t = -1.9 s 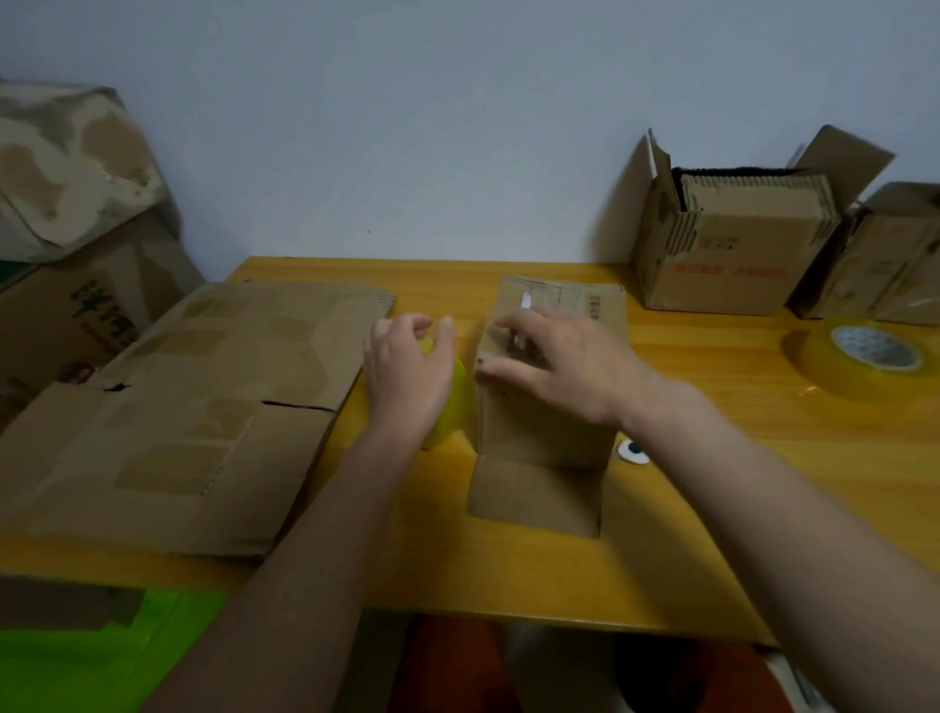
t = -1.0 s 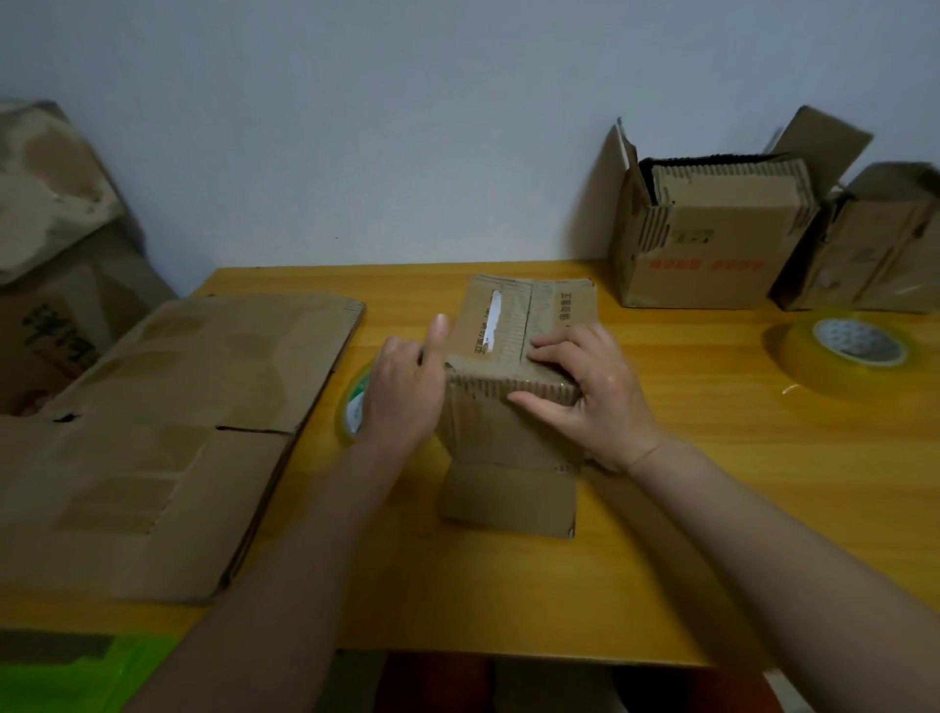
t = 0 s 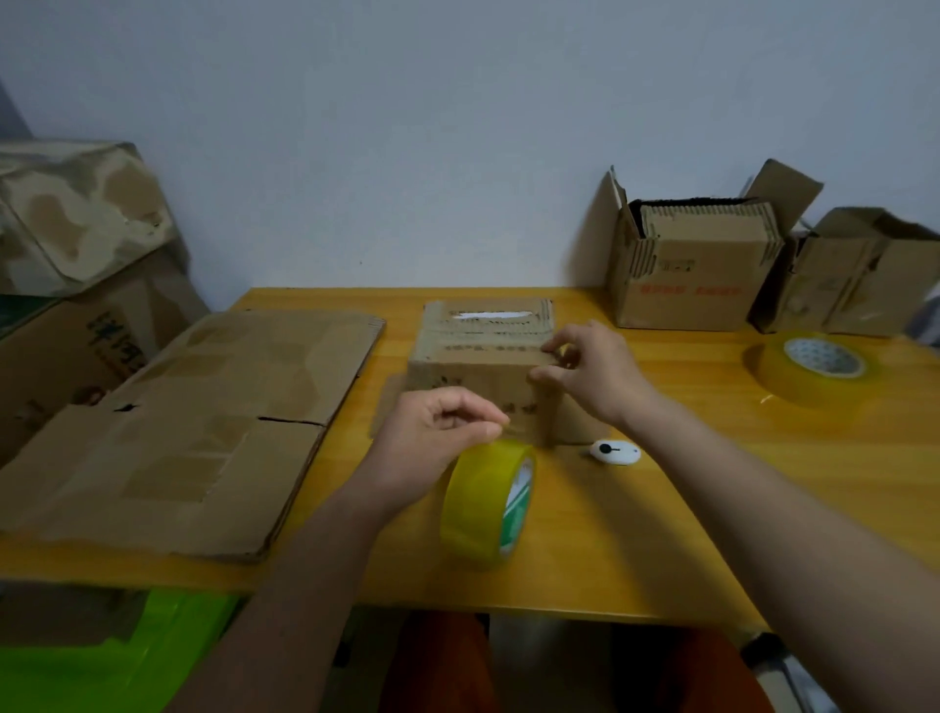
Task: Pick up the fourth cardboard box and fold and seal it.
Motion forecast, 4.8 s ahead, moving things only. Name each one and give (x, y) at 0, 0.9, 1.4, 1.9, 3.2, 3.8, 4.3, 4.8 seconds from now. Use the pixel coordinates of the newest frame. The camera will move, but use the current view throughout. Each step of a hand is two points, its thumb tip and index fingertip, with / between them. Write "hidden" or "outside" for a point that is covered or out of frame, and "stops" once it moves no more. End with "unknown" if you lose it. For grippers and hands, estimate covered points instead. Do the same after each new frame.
small printed cardboard box: (488, 370) (524, 360) (551, 361) (551, 361) (551, 361) (544, 364) (514, 356) (542, 346)
yellow tape roll with green core: (488, 501) (515, 505) (541, 432) (623, 410) (667, 392) (634, 398) (579, 431) (540, 436)
small white box cutter: (615, 453) (615, 453) (615, 453) (615, 453) (615, 453) (615, 453) (615, 453) (601, 490)
left hand: (497, 429)/(507, 425) (516, 434)/(526, 422) (493, 362)/(495, 348) (549, 400)/(529, 383) (458, 350)/(451, 359) (473, 364)/(468, 399) (460, 347)/(447, 331) (534, 364)/(518, 333)
right hand: (530, 370)/(543, 351) (546, 335)/(582, 320) (570, 422)/(553, 384) (641, 435)/(663, 381) (723, 389)/(680, 330) (652, 377)/(627, 330) (572, 398)/(565, 349) (617, 481)/(582, 478)

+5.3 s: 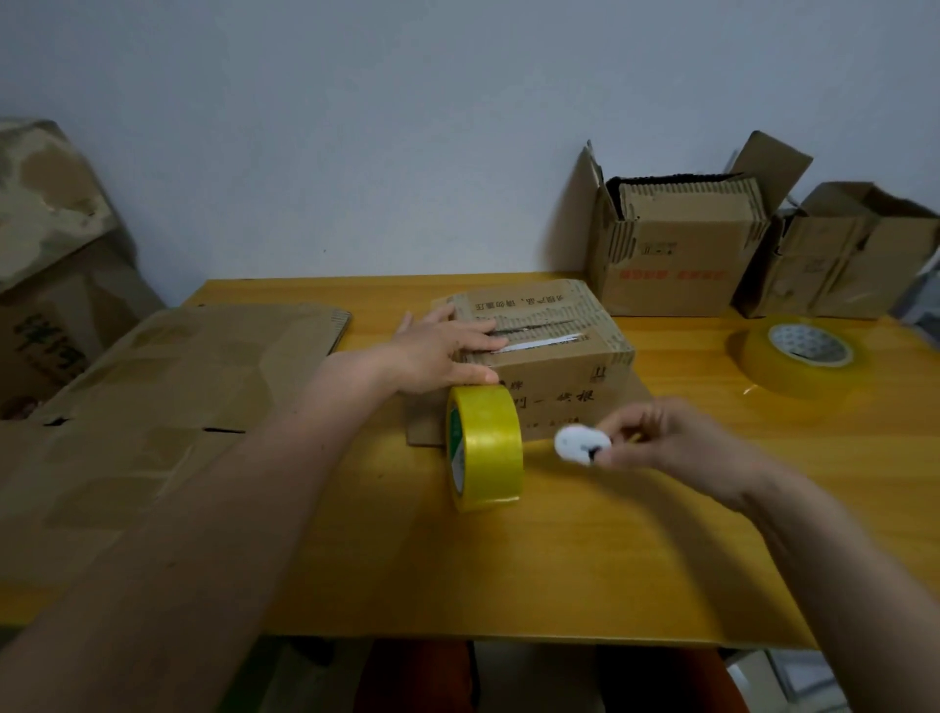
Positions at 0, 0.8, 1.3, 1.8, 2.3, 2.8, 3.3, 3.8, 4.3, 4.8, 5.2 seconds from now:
yellow tape roll with green core: (483, 445) (482, 450) (488, 441) (499, 466) (502, 465) (501, 464) (499, 466) (499, 474) (500, 487) (506, 482) (612, 527)
small white box cutter: (582, 444) (516, 314) (491, 339) (490, 342) (495, 387) (577, 452) stops
left hand: (499, 374)/(510, 334) (504, 382)/(473, 264) (515, 406)/(451, 381) (483, 393)/(467, 381) (451, 382)/(462, 375) (473, 393)/(465, 376) (478, 398)/(453, 374) (472, 414)/(446, 392) (481, 420)/(473, 395) (474, 412)/(476, 414) (485, 322)/(483, 300)
right hand: (594, 464)/(591, 458) (498, 314)/(512, 319) (476, 339)/(500, 337) (477, 342)/(494, 341) (501, 394)/(498, 377) (572, 453)/(584, 437) (472, 356)/(459, 335) (497, 356)/(488, 337) (498, 404)/(490, 421) (480, 471)/(516, 476) (595, 573)/(608, 539)

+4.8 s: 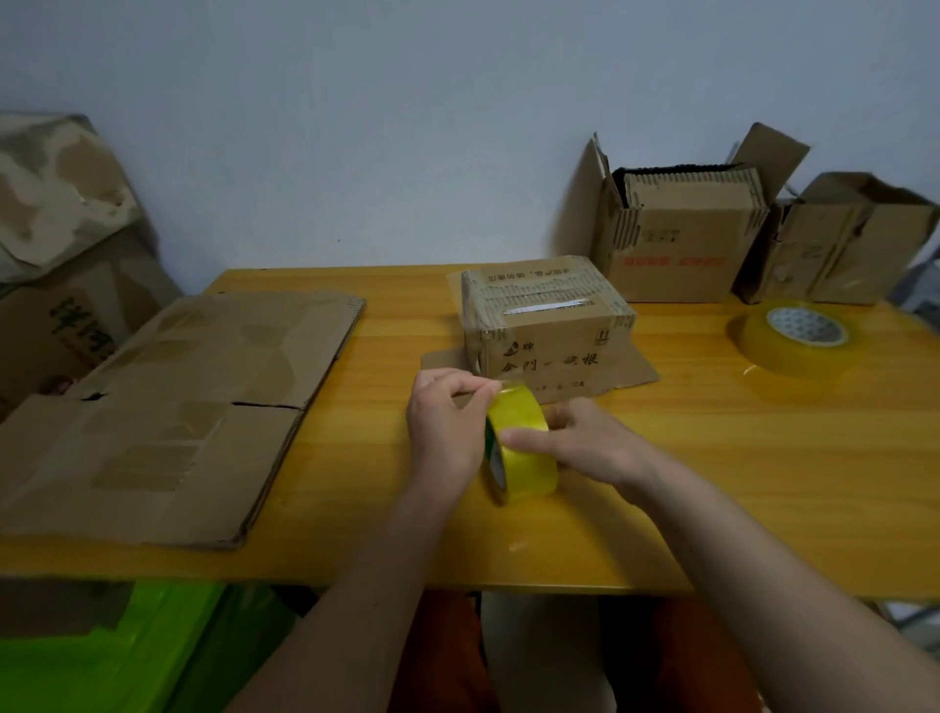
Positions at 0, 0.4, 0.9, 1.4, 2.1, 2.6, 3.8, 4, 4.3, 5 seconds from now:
small printed cardboard box: (545, 328) (546, 333) (523, 343) (488, 378) (480, 379) (463, 382) (445, 376) (454, 379) (460, 356) (429, 367)
yellow tape roll with green core: (520, 442) (617, 483) (627, 475) stops
left hand: (489, 382)/(491, 384) (499, 298)/(496, 279) (517, 307)/(482, 310) (471, 332)/(484, 321) (478, 393)/(482, 348) (462, 459)/(443, 354) (398, 369)/(422, 361) (465, 357)/(441, 362) (469, 355)/(462, 355) (449, 361)/(443, 338)
right hand: (496, 432)/(527, 442) (602, 527)/(614, 498) (574, 309)/(581, 291) (499, 275)/(486, 305) (493, 377)/(485, 327) (439, 393)/(451, 318) (403, 397)/(426, 336) (478, 324)/(492, 329) (556, 301)/(518, 308) (519, 319)/(515, 300)

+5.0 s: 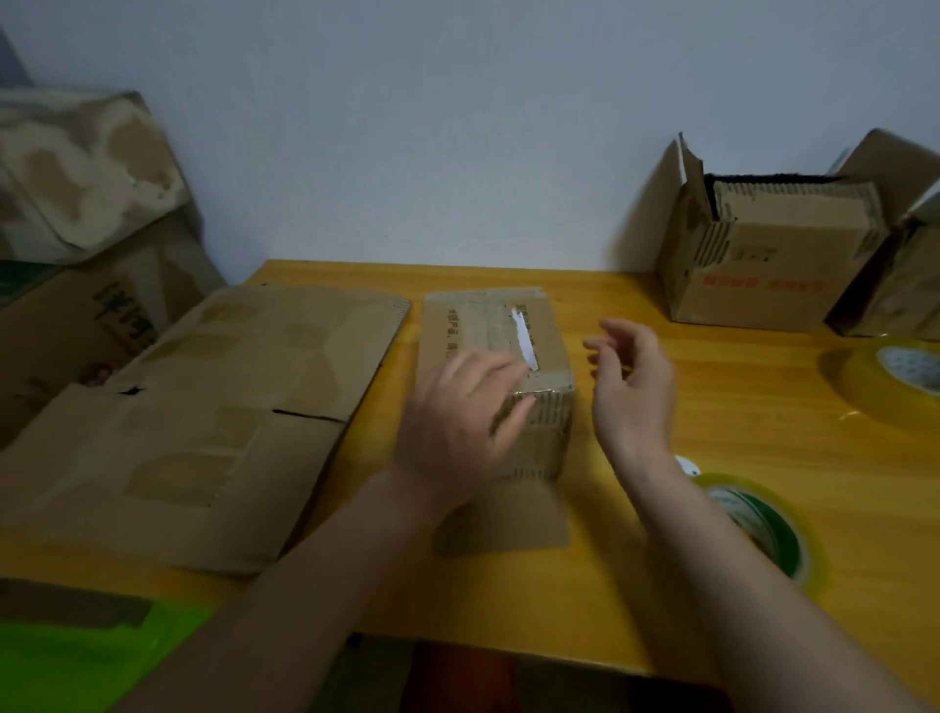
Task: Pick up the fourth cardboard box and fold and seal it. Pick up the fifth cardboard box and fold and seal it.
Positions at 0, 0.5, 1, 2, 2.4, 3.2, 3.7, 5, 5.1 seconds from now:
small printed cardboard box: (496, 397) (489, 395) (491, 409) (505, 415) (521, 345) (513, 427) (541, 350) (595, 257) (595, 257)
left hand: (521, 392)/(513, 364) (495, 399)/(493, 386) (485, 403)/(484, 401) (446, 379)/(427, 367) (434, 295)/(405, 280) (426, 400)/(394, 365) (521, 346)/(458, 282) (331, 507)/(276, 423) (302, 532)/(251, 444)
right hand: (600, 347)/(596, 324) (488, 346)/(469, 343) (477, 309)/(483, 300) (529, 321)/(536, 339) (626, 268)/(614, 300) (616, 374)/(620, 310) (616, 354)/(631, 266) (356, 454)/(371, 400) (326, 453)/(354, 415)

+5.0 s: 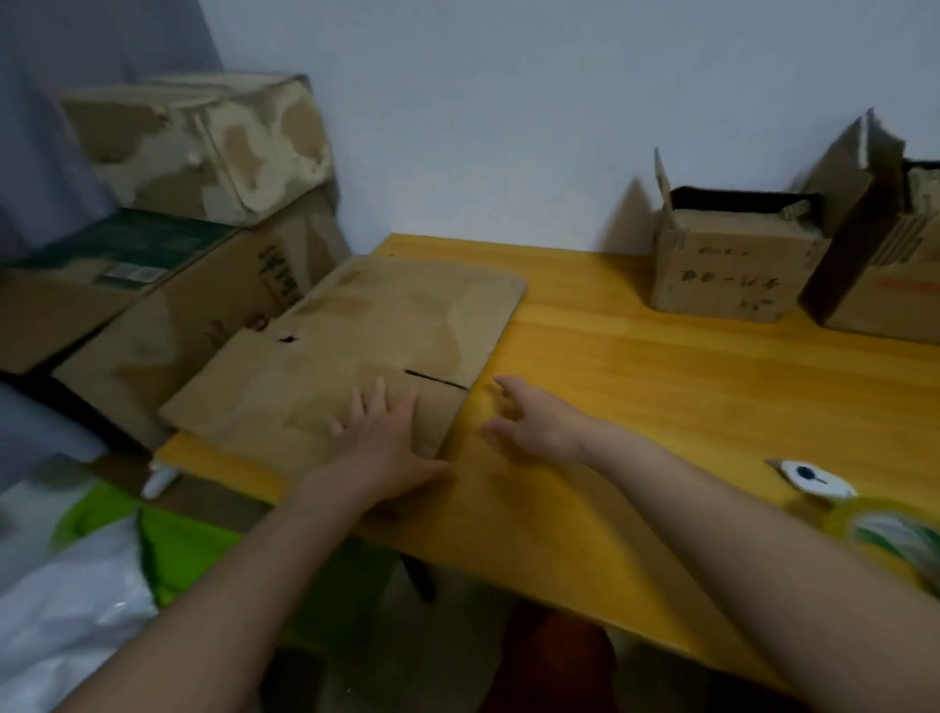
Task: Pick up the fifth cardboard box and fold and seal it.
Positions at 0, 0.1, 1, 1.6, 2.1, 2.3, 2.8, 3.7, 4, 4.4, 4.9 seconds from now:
large plain cardboard box: (360, 360) (353, 366) (422, 400) (532, 160) (617, 122) (527, 213) (503, 198) (605, 285) (611, 274) (587, 250) (566, 247)
left hand: (453, 465)/(408, 383) (426, 484)/(386, 398) (558, 368)/(507, 365) (590, 63)/(517, 48) (490, 87)/(532, 65) (420, 175)/(455, 150) (333, 182)/(378, 158) (403, 305)/(420, 217) (407, 320)/(405, 201) (458, 378)/(487, 253) (488, 335)/(444, 354)
right hand: (481, 421)/(494, 373) (455, 416)/(477, 385) (533, 424)/(515, 413) (593, 148)/(569, 105) (711, 53)/(671, 32) (605, 197)/(576, 175) (660, 159)/(653, 157) (802, 244)/(805, 236) (819, 262)/(913, 205) (810, 400)/(761, 345) (699, 365)/(710, 359)

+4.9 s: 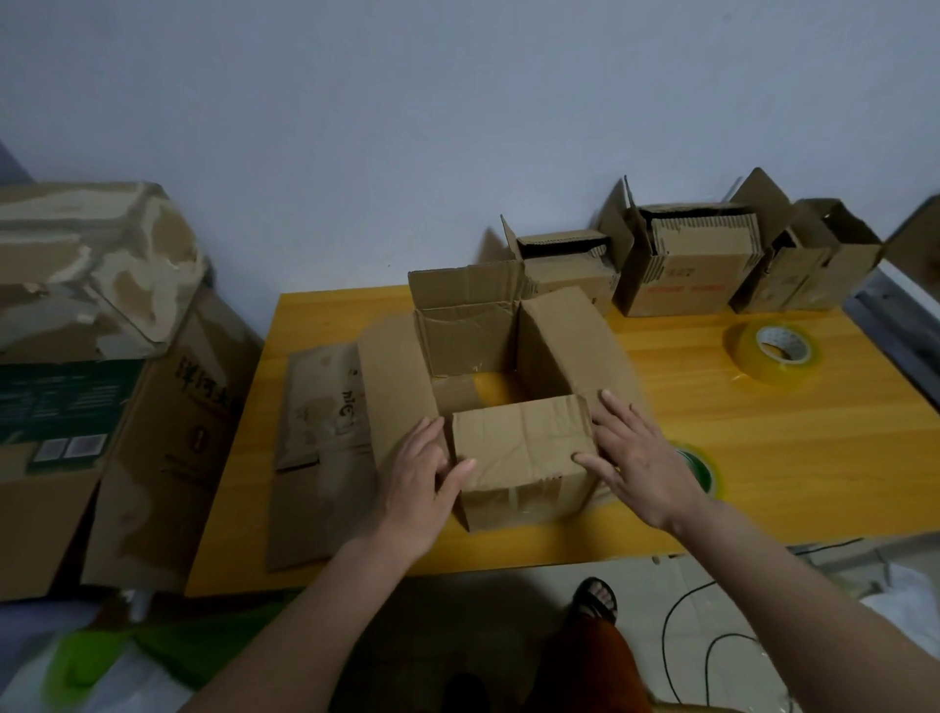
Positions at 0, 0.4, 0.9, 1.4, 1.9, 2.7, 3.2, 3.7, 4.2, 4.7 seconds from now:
large plain cardboard box: (499, 404) (495, 401) (505, 385) (506, 392) (508, 391) (533, 390) (493, 402) (484, 421) (513, 406) (522, 403)
flattened cardboard box with black lettering: (331, 456) (331, 456) (331, 456) (331, 456) (331, 456) (331, 456) (331, 456) (320, 455) (311, 472) (311, 472)
left hand: (467, 459)/(452, 485) (470, 464)/(460, 408) (479, 461)/(461, 407) (494, 470)/(462, 408) (477, 443)/(396, 388) (505, 466)/(504, 404) (527, 508)/(495, 437) (439, 474)/(464, 377) (481, 467)/(449, 365) (564, 453)/(526, 371)
right hand: (578, 455)/(578, 425) (569, 440)/(586, 389) (546, 395)/(560, 352) (503, 309)/(497, 241) (500, 385)/(501, 324) (583, 339)/(620, 302) (521, 419)/(524, 401) (538, 424)/(536, 404) (580, 366)/(614, 330) (607, 361)/(615, 330)

